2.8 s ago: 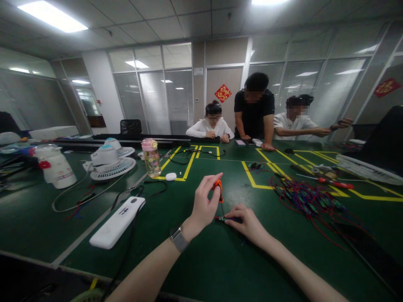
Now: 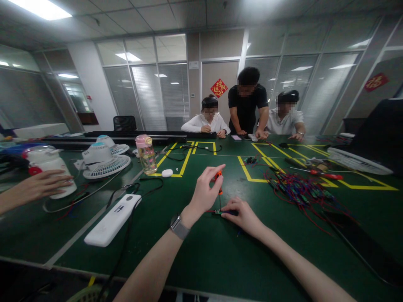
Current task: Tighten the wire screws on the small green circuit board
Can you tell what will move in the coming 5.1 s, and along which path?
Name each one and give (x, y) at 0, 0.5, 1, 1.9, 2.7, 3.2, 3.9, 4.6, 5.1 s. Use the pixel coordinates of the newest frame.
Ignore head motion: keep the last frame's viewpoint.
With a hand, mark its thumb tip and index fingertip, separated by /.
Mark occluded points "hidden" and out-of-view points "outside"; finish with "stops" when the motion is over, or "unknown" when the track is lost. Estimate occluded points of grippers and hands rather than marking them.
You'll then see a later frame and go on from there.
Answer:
left hand: (222, 177)/(226, 167) (226, 182)/(232, 167) (226, 182)/(228, 167) (223, 177)/(229, 169) (223, 176)/(228, 169) (224, 178)/(229, 168) (226, 181)/(230, 173) (227, 179)/(229, 174) (222, 177)/(229, 170)

